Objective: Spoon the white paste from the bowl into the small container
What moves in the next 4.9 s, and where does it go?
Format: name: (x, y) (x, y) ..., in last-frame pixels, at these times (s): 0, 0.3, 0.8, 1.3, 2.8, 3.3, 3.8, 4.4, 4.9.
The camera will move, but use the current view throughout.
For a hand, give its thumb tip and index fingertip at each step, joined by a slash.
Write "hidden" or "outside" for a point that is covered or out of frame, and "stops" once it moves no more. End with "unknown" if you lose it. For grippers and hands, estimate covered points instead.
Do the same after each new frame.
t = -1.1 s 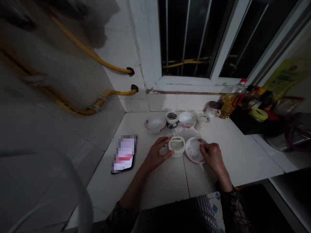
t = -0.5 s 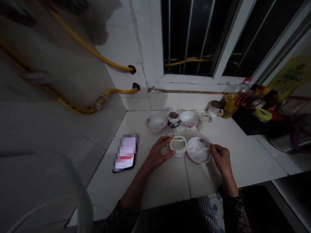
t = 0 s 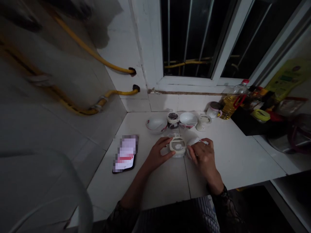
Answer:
small white plastic spoon: (183, 147) (199, 145) (205, 154) (206, 155) (187, 146) (204, 149) (200, 152) (203, 152) (198, 152)
right hand: (191, 146)/(192, 153) (208, 144)/(209, 153) (208, 150)/(215, 162) (212, 149)/(218, 162) (196, 145)/(196, 154) (210, 145)/(212, 154) (204, 146)/(209, 159) (210, 147)/(215, 158) (203, 146)/(207, 157)

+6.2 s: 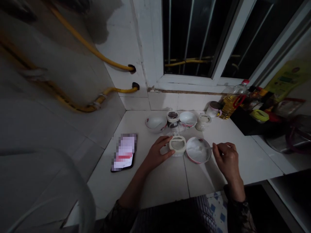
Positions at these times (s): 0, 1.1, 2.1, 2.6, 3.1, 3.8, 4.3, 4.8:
small white plastic spoon: (206, 148) (203, 151) (191, 145) (196, 149) (200, 149) (200, 142) (193, 144) (199, 146)
right hand: (213, 145)/(214, 153) (211, 147)/(215, 159) (201, 144)/(201, 152) (200, 144)/(201, 154) (207, 143)/(212, 155) (211, 139)/(211, 151) (201, 144)/(201, 153) (203, 142)/(204, 152)

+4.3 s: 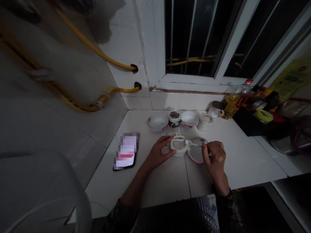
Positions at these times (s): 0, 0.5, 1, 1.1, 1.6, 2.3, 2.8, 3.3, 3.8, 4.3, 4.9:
small white plastic spoon: (194, 144) (201, 147) (197, 149) (197, 150) (203, 151) (185, 145) (205, 144) (204, 142) (199, 150) (202, 149) (184, 147)
right hand: (203, 144)/(202, 153) (205, 142)/(205, 152) (201, 144)/(204, 155) (201, 145)/(206, 157) (212, 146)/(217, 158) (192, 146)/(192, 153) (214, 143)/(213, 151) (209, 140)/(208, 146) (202, 144)/(204, 154) (211, 143)/(213, 156) (193, 148)/(193, 154)

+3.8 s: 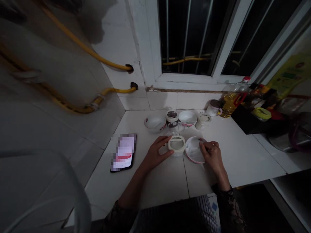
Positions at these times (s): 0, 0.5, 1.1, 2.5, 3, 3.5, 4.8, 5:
small white plastic spoon: (197, 149) (200, 149) (181, 147) (199, 153) (201, 151) (183, 144) (195, 146) (197, 147)
right hand: (200, 143)/(202, 153) (208, 142)/(211, 155) (190, 148)/(190, 154) (203, 147)/(208, 161) (211, 144)/(215, 157) (192, 146)/(191, 152) (199, 142)/(202, 154) (201, 142)/(205, 154)

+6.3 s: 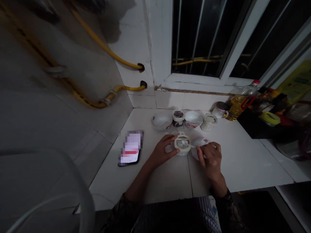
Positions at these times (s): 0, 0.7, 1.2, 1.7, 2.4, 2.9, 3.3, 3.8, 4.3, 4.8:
small white plastic spoon: (190, 146) (205, 145) (207, 145) (209, 145) (209, 144) (190, 147) (208, 145) (202, 147) (204, 149) (196, 142)
right hand: (198, 147)/(197, 153) (209, 141)/(210, 151) (212, 143)/(212, 153) (218, 143)/(220, 155) (220, 143)/(219, 155) (198, 149)/(197, 154) (215, 144)/(215, 153) (205, 143)/(207, 155) (212, 145)/(214, 158) (206, 145)/(204, 153)

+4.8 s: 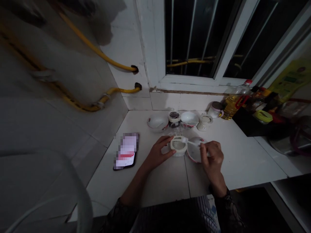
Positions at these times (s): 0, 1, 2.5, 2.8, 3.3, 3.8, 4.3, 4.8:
small white plastic spoon: (191, 142) (200, 146) (196, 146) (198, 142) (198, 144) (198, 143) (200, 144) (199, 137)
right hand: (201, 144)/(200, 153) (202, 141)/(202, 151) (200, 142)/(200, 148) (200, 136)/(201, 142) (197, 139)/(201, 147) (200, 138)/(205, 147) (201, 137)/(206, 146) (208, 130)/(209, 141)

